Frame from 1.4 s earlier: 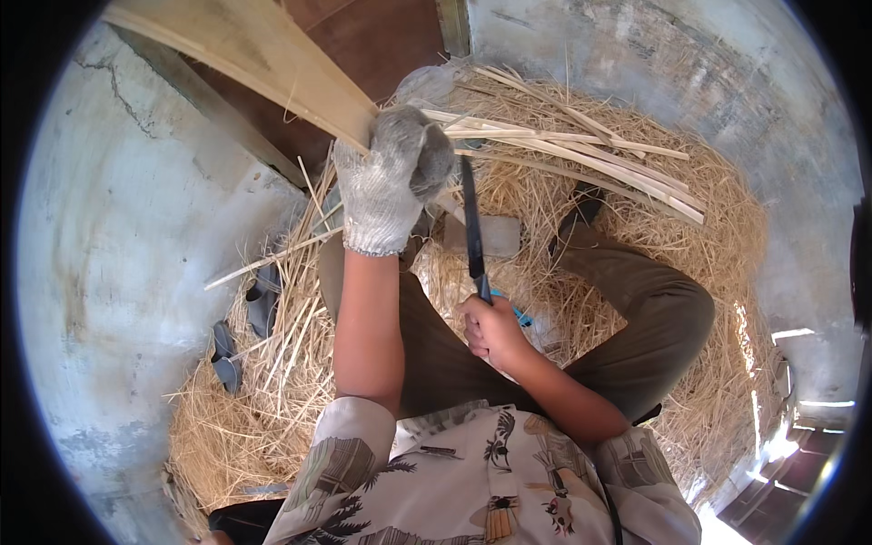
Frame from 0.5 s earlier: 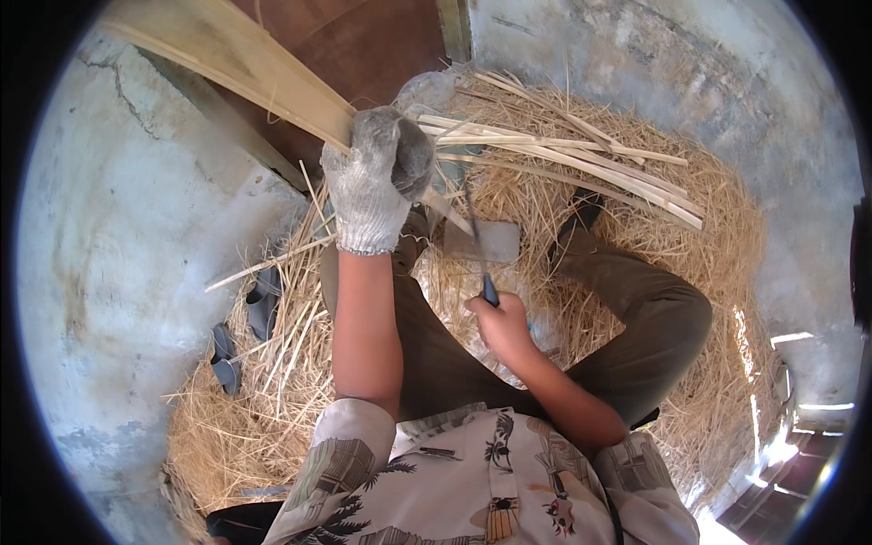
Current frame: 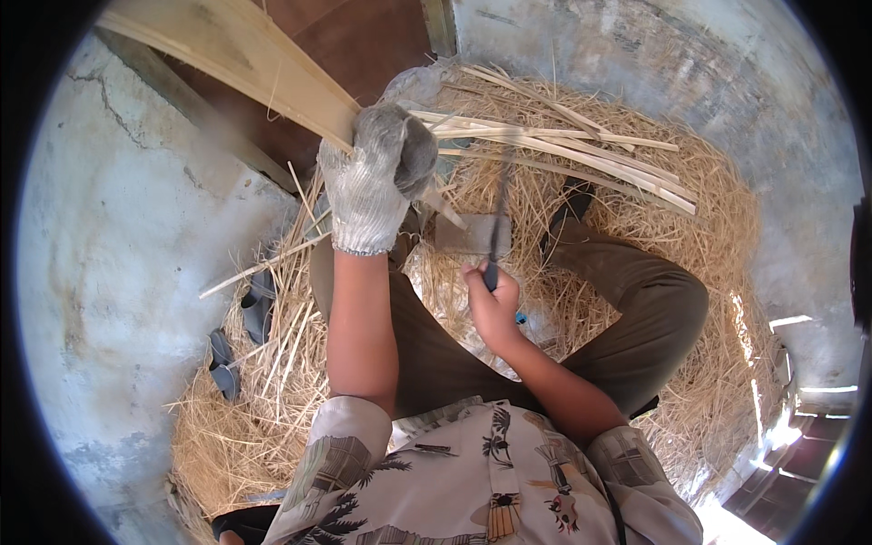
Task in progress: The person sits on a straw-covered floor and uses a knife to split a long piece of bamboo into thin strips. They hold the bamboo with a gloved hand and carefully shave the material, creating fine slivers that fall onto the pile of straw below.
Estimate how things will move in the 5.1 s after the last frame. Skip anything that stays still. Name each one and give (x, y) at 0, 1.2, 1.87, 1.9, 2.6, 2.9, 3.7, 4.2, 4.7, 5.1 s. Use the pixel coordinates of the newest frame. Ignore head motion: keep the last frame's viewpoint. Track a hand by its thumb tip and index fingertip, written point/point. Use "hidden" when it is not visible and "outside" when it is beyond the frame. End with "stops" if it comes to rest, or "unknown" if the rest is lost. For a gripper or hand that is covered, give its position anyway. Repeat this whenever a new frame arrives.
long bamboo strip: (313, 101) (322, 117) (341, 119) (343, 119) (355, 119) (343, 116) (291, 123) (297, 123) (298, 122) (283, 134)
black knife: (496, 234) (504, 220) (469, 257) (463, 250) (544, 236) (524, 221) (486, 228) (520, 225) (496, 252) (509, 229)
left hand: (368, 117)/(391, 126) (392, 143)/(400, 141) (417, 146)/(420, 129) (418, 149)/(422, 131) (419, 152)/(415, 128) (400, 146)/(417, 137) (345, 131)/(376, 156) (365, 142)/(378, 170) (356, 122)/(382, 150) (319, 139)/(355, 183)
right hand: (466, 268)/(474, 291) (468, 280)/(487, 297) (458, 299)/(472, 309) (454, 305)/(469, 314) (473, 281)/(487, 294) (481, 269)/(489, 288) (469, 278)/(479, 295) (472, 274)/(482, 291) (465, 278)/(476, 297) (459, 274)/(467, 290)

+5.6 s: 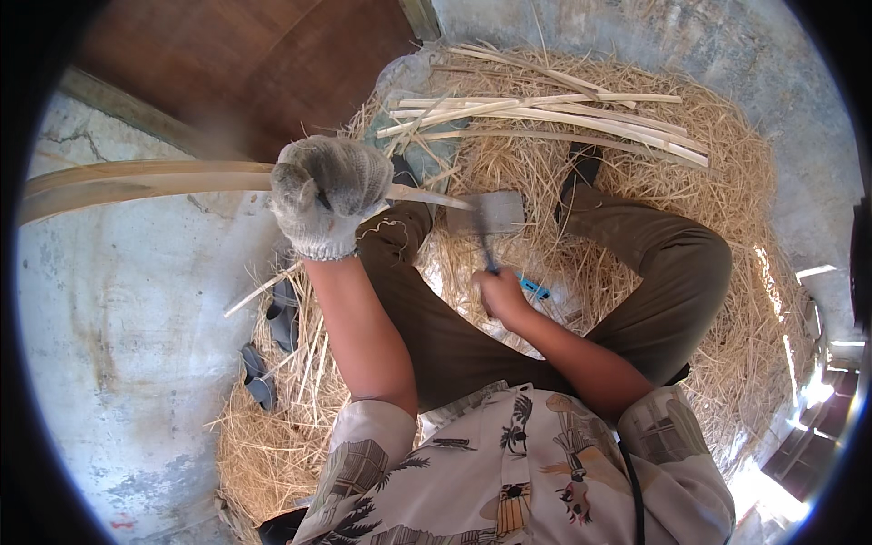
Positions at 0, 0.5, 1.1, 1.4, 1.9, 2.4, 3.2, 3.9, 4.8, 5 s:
long bamboo strip: (240, 176) (237, 188) (254, 160) (243, 164) (249, 158) (252, 167) (234, 216) (244, 193) (268, 156) (274, 154)
black knife: (485, 243) (468, 240) (506, 201) (468, 231) (490, 219) (507, 194) (477, 213) (480, 243) (499, 243) (499, 199)
left hand: (275, 183)/(325, 205) (275, 198)/(319, 212) (299, 164)/(343, 172) (284, 165)/(330, 174) (301, 162)/(342, 166) (293, 174)/(336, 184) (251, 251)/(304, 238) (271, 206)/(320, 223) (303, 157)/(347, 194) (317, 161)/(355, 175)
right hand: (475, 274)/(482, 292) (469, 286)/(481, 299) (490, 242)/(500, 254) (471, 270)/(478, 282) (485, 248)/(490, 262) (482, 239)/(489, 257) (474, 258)/(482, 276) (480, 274)/(488, 284) (489, 271)/(496, 282) (487, 249)/(490, 258)

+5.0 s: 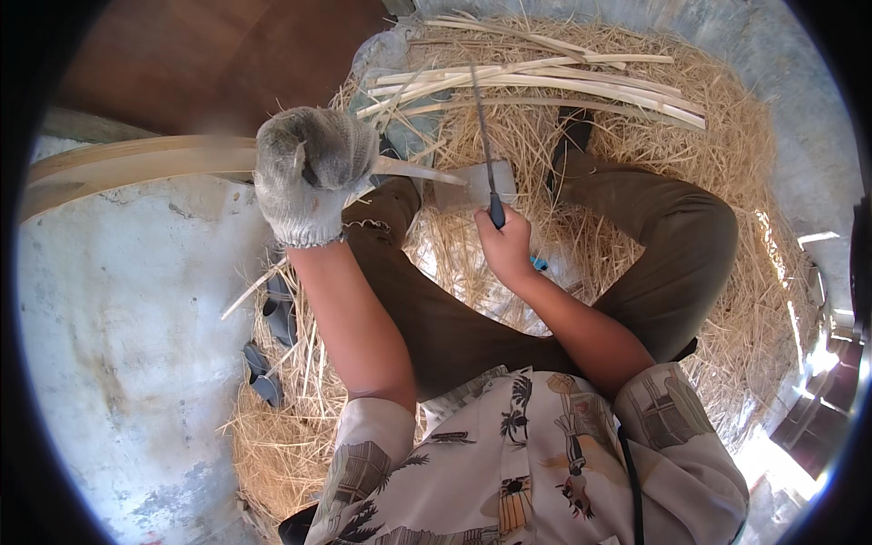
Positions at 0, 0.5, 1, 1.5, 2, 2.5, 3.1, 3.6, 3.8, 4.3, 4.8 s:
long bamboo strip: (226, 154) (222, 162) (209, 150) (214, 149) (210, 152) (209, 146) (219, 184) (218, 208) (216, 220) (221, 193) (219, 185)
black knife: (489, 170) (458, 190) (483, 190) (481, 213) (461, 207) (458, 196) (456, 183) (491, 166) (459, 206) stops
left hand: (271, 154)/(320, 162) (263, 163)/(316, 168) (257, 141)/(288, 136) (266, 145)/(305, 158) (252, 138)/(297, 146) (250, 135)/(300, 156) (242, 200)/(303, 207) (259, 227)/(293, 220) (264, 224)/(291, 220) (246, 231)/(312, 206) (226, 223)/(304, 196)
right hand: (480, 224)/(484, 233) (466, 235)/(475, 246) (470, 243)/(481, 255) (474, 240)/(482, 251) (464, 256)/(477, 265) (476, 239)/(488, 255) (460, 239)/(473, 249) (470, 218)/(482, 236) (468, 255)/(480, 267) (470, 245)/(481, 260) (470, 237)/(482, 246)

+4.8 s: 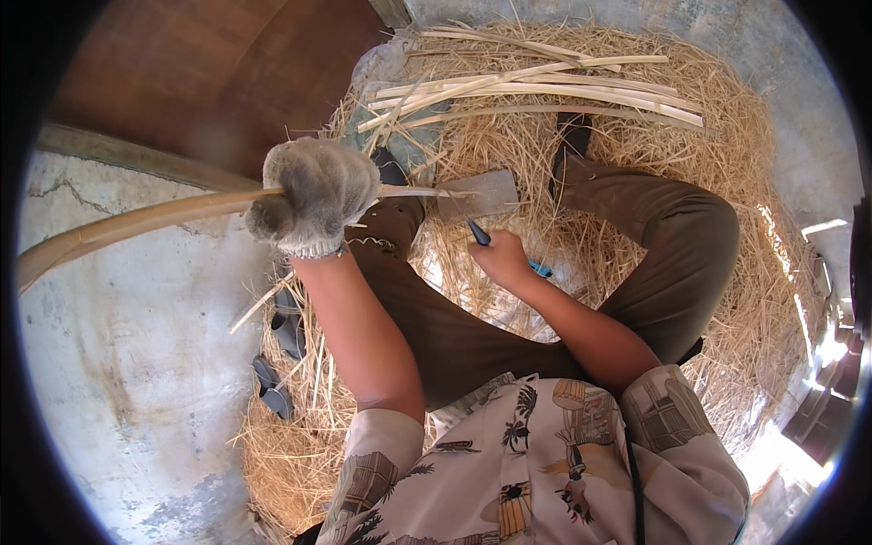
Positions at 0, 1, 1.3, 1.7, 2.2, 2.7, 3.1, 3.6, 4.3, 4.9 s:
long bamboo strip: (225, 203) (218, 206) (203, 187) (205, 172) (187, 188) (212, 155) (214, 157) (201, 164) (181, 209) (194, 210)
black knife: (466, 214) (481, 177) (471, 217) (487, 208) (476, 190) (496, 173) (473, 214) (475, 218) (486, 229) (480, 176)
left hand: (233, 240)/(308, 212) (233, 237)/(309, 218) (222, 215)/(298, 204) (233, 185)/(295, 192) (220, 167)/(272, 191) (227, 141)/(293, 162) (231, 140)/(292, 160) (221, 144)/(279, 152) (196, 215)/(252, 212) (206, 216)/(269, 211)
right hand: (474, 246)/(486, 254) (473, 237)/(480, 251) (475, 250)/(489, 266) (488, 242)/(496, 252) (473, 231)/(479, 242) (484, 225)/(486, 235) (467, 243)/(476, 253) (462, 242)/(464, 240) (478, 256)/(488, 269) (477, 222)/(478, 237)

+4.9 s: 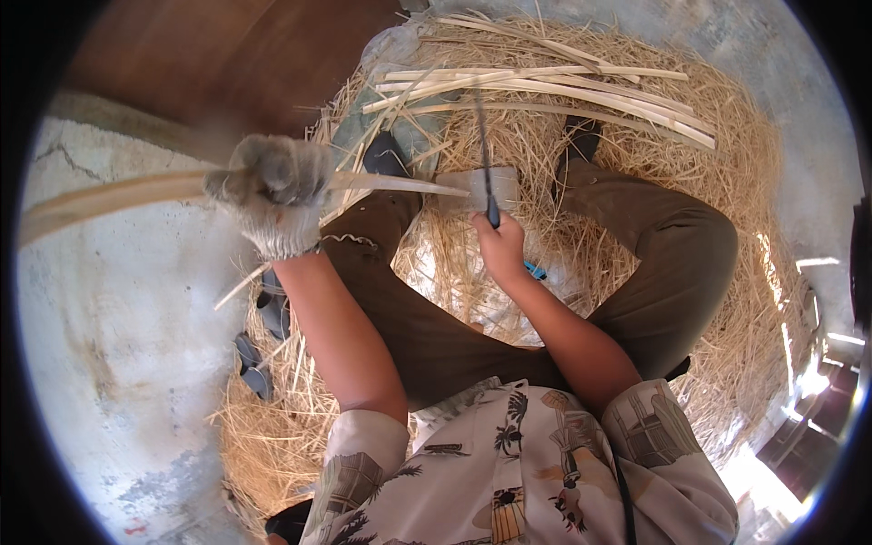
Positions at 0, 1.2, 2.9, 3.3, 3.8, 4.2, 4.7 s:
long bamboo strip: (185, 184) (236, 161) (254, 137) (231, 144) (203, 155) (213, 154) (210, 154)
black knife: (486, 170) (484, 213) (494, 237) (503, 239) (485, 210) (482, 222) (478, 202)
left hand: (198, 191)/(266, 190) (259, 158)/(305, 153) (322, 138)/(273, 100) (241, 133)/(266, 123) (218, 132)/(275, 130) (238, 128)/(284, 137) (228, 130)/(275, 136)
right hand: (478, 217)/(478, 233) (486, 249)/(495, 258) (493, 256)/(504, 265) (492, 256)/(499, 264) (486, 243)/(495, 257) (489, 261)/(498, 272) (481, 243)/(489, 256)

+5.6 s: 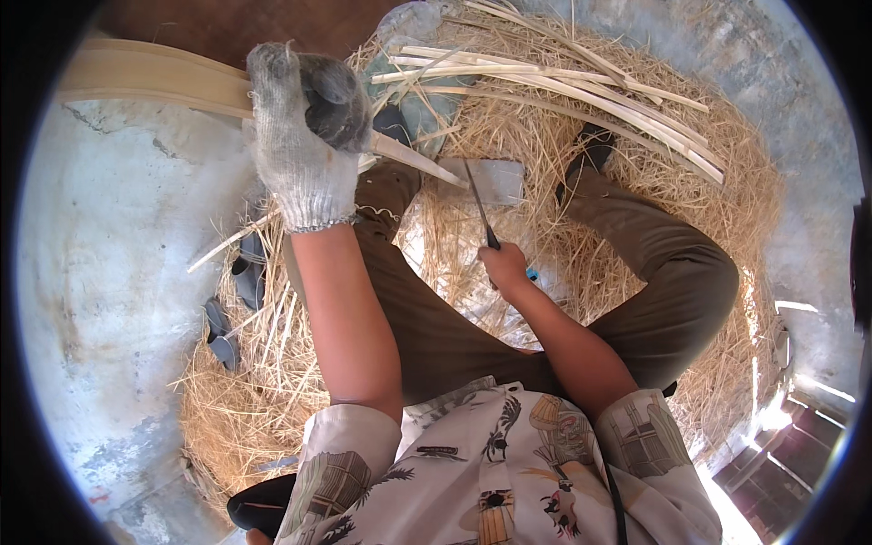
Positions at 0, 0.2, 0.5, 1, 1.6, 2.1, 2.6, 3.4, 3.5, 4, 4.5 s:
long bamboo strip: (221, 87) (227, 83) (232, 72) (245, 69) (220, 76) (227, 70) (211, 50) (208, 57) (205, 63) (204, 52) (203, 48)
black knife: (482, 214) (482, 217) (483, 189) (492, 206) (471, 205) (460, 185) (467, 172) (462, 195) (483, 171) (509, 151) (553, 166)
left hand: (246, 62)/(301, 75) (254, 54)/(303, 69) (257, 53)/(308, 53) (186, 94)/(272, 56) (165, 100)/(276, 107) (185, 101)/(308, 104) (198, 88)/(309, 101) (185, 93)/(304, 105) (182, 99)/(297, 104) (201, 92)/(297, 81) (189, 79)/(304, 93)
right hand: (481, 251)/(488, 261) (487, 254)/(495, 264) (481, 239)/(488, 254) (486, 229)/(491, 245) (474, 231)/(477, 246) (463, 229)/(463, 251) (473, 223)/(470, 242) (486, 230)/(479, 258) (485, 227)/(476, 260) (496, 214)/(487, 243) (516, 219)/(497, 245)

